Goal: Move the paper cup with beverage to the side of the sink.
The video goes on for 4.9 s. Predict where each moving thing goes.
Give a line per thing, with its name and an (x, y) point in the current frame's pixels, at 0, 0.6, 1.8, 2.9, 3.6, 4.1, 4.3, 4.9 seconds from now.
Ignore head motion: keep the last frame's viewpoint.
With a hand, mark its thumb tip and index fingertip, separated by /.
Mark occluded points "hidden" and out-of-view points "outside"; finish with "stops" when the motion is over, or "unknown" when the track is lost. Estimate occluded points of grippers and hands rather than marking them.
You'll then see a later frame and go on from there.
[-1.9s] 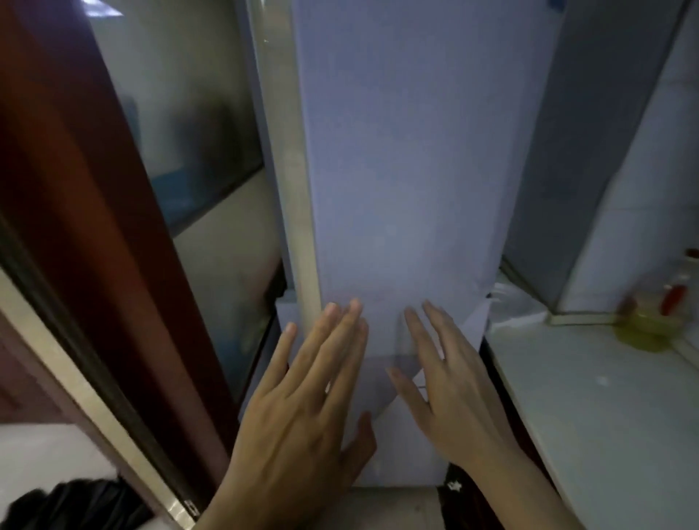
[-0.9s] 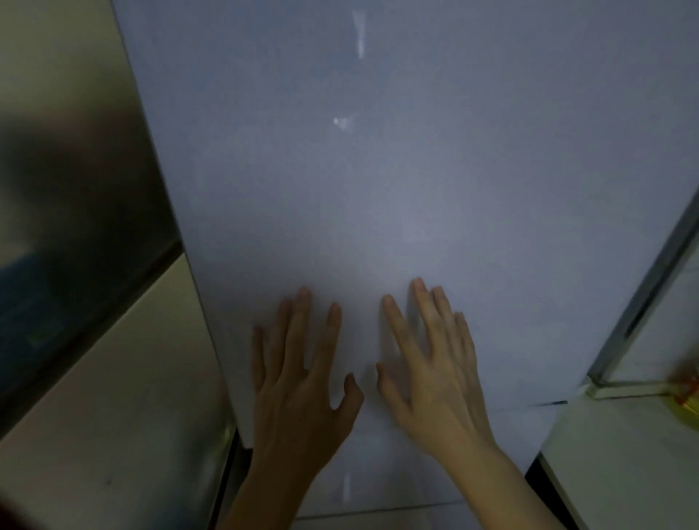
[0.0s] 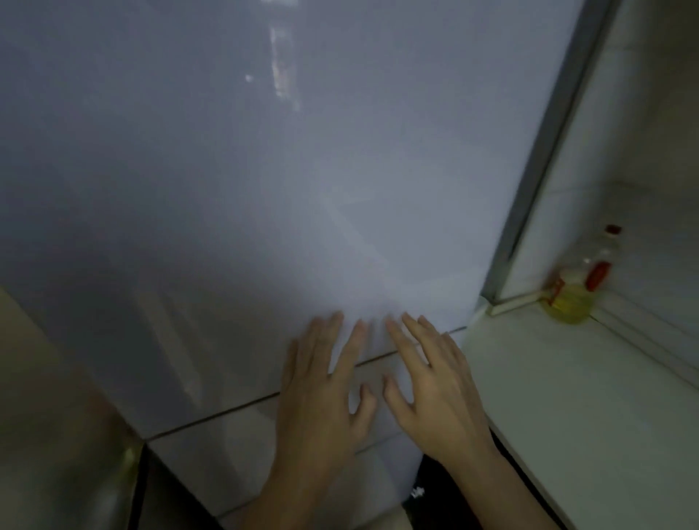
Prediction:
left hand: (367, 385)/(358, 325) (655, 482)/(657, 426) unknown
right hand: (387, 377)/(393, 323) (678, 495)/(691, 451) unknown

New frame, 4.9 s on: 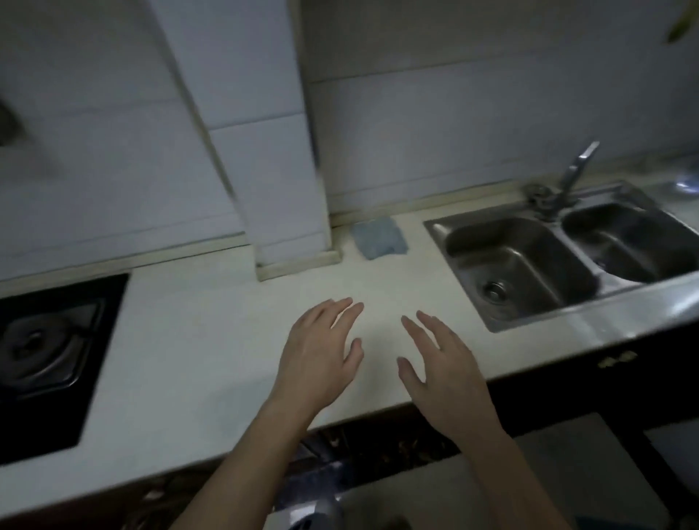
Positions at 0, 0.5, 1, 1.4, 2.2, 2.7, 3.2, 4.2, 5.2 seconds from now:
red paper cup: (308, 361) (308, 361) (310, 361) (306, 355) (313, 259) (446, 284) (608, 386) outside outside
left hand: (355, 341)/(356, 311) (241, 358)/(236, 329) (308, 387)/(291, 343) (311, 372)/(293, 333) (319, 284)/(294, 236) (443, 323)/(436, 255) (595, 434)/(613, 350) outside outside
right hand: (402, 362)/(407, 322) (343, 353)/(338, 317) (323, 391)/(328, 359) (310, 389)/(316, 364) (316, 306)/(330, 279) (426, 335)/(454, 306) (547, 425)/(605, 415) outside outside

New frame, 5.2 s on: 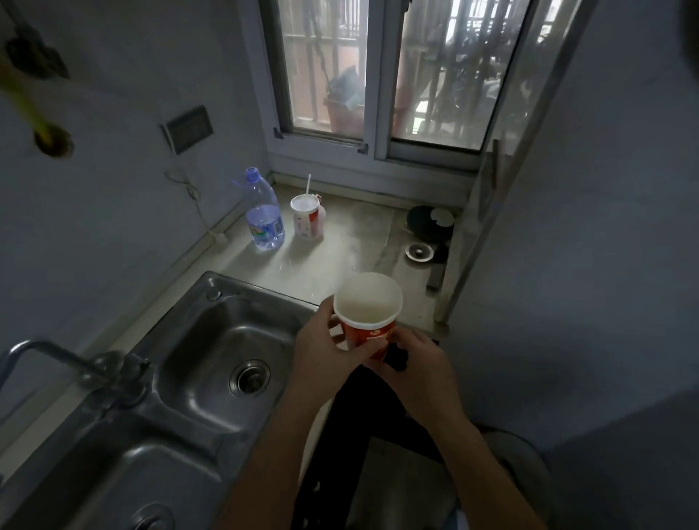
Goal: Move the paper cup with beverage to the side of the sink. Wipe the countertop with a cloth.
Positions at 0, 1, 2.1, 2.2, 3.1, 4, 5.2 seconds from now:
red paper cup: (368, 313) (334, 241) (332, 234) (332, 234) (332, 234) hidden hidden
left hand: (379, 346)/(349, 297) (342, 246)/(323, 229) (330, 256)/(313, 236) (326, 260)/(311, 239) (305, 289)/(289, 270) outside unknown
right hand: (365, 363)/(378, 335) (336, 265)/(342, 256) (341, 255)/(347, 241) (343, 253)/(349, 236) (318, 287)/(320, 262) outside/(89, 521) unknown

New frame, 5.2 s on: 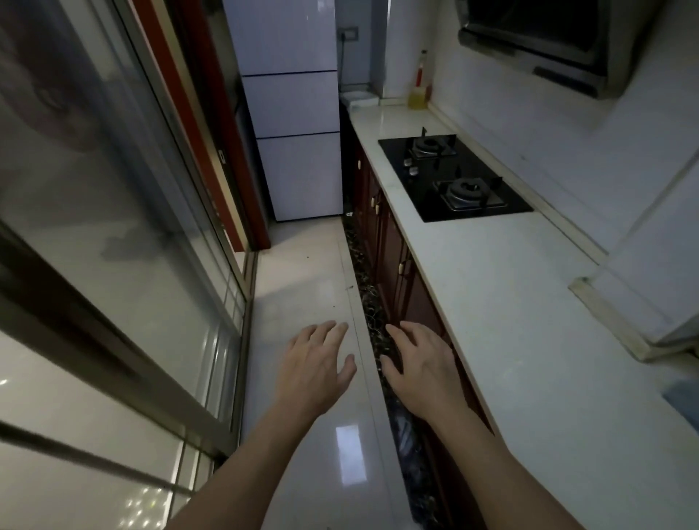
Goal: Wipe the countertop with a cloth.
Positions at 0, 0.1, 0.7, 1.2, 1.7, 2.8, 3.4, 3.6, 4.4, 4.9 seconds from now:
blue-gray cloth: (685, 402) (685, 402) (685, 402) (685, 402) (685, 402) outside (622, 396) (588, 387) (508, 305) (469, 308)
left hand: (352, 354)/(341, 321) (346, 336)/(336, 308) (388, 235)/(383, 226) (457, 242)/(458, 242) (496, 253)/(506, 257) (562, 310)/(567, 303) (559, 310)/(569, 300) (554, 303)/(560, 298) (478, 265)/(492, 256) (476, 262)/(491, 256)
right hand: (386, 358)/(394, 332) (378, 343)/(386, 319) (407, 238)/(414, 229) (484, 253)/(495, 255) (521, 284)/(544, 290) outside (606, 364)/(637, 369) (571, 357)/(593, 359) (484, 284)/(500, 277) (451, 286)/(464, 278)

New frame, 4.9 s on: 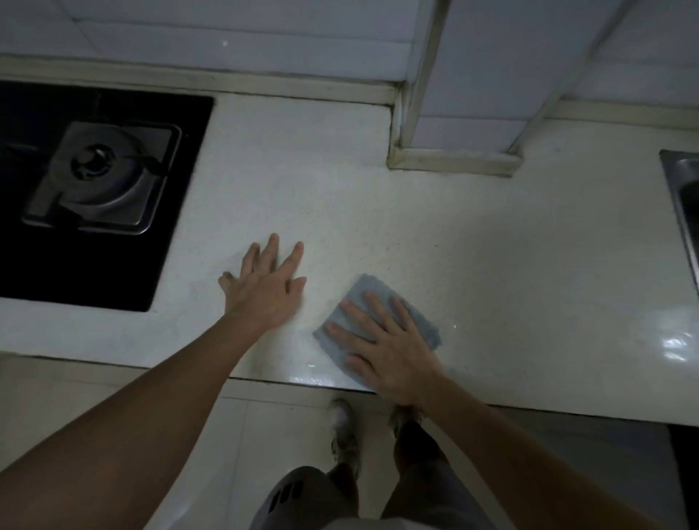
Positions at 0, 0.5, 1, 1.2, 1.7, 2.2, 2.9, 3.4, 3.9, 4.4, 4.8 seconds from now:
blue-gray cloth: (376, 331) (417, 341) (452, 303) (473, 338) (436, 244) (390, 252) (349, 350) (328, 347) (513, 368) (531, 318) (573, 257)
left hand: (300, 276)/(297, 241) (302, 276)/(296, 243) (371, 306)/(380, 277) (374, 306)/(379, 282) (373, 297)/(378, 274) (313, 288)/(318, 255) (303, 297)/(318, 257) (272, 327)/(286, 289) (387, 338)/(403, 300) (444, 310)/(453, 275) (467, 278)/(469, 247)
right hand: (348, 360)/(334, 323) (380, 364)/(378, 324) (407, 303)/(418, 266) (431, 357)/(431, 316) (396, 256)/(399, 218) (354, 269)/(352, 231) (319, 382)/(302, 347) (290, 369)/(286, 330) (473, 359)/(488, 322) (484, 317)/(492, 280) (528, 261)/(531, 226)

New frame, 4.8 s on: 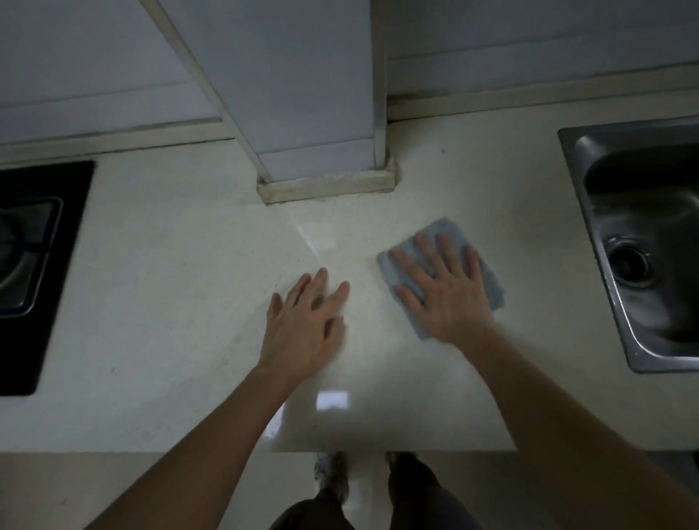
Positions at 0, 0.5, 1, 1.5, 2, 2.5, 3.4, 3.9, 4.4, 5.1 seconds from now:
blue-gray cloth: (440, 278) (393, 236) (360, 321) (323, 407) (412, 396) (505, 321) (378, 251) (426, 371) (480, 239) (473, 152)
left hand: (339, 315)/(341, 279) (341, 313)/(336, 273) (277, 348)/(274, 314) (235, 435)/(238, 389) (278, 422)/(281, 381) (319, 335)/(313, 294) (319, 327)/(309, 288) (316, 329)/(308, 292) (338, 280)/(333, 244) (348, 260)/(338, 223)
right hand: (401, 286)/(404, 246) (359, 257)/(347, 221) (335, 356)/(312, 321) (286, 442)/(278, 396) (367, 401)/(375, 353) (463, 326)/(470, 281) (342, 270)/(338, 229) (387, 395)/(385, 348) (440, 241)/(452, 201) (438, 155)/(453, 116)

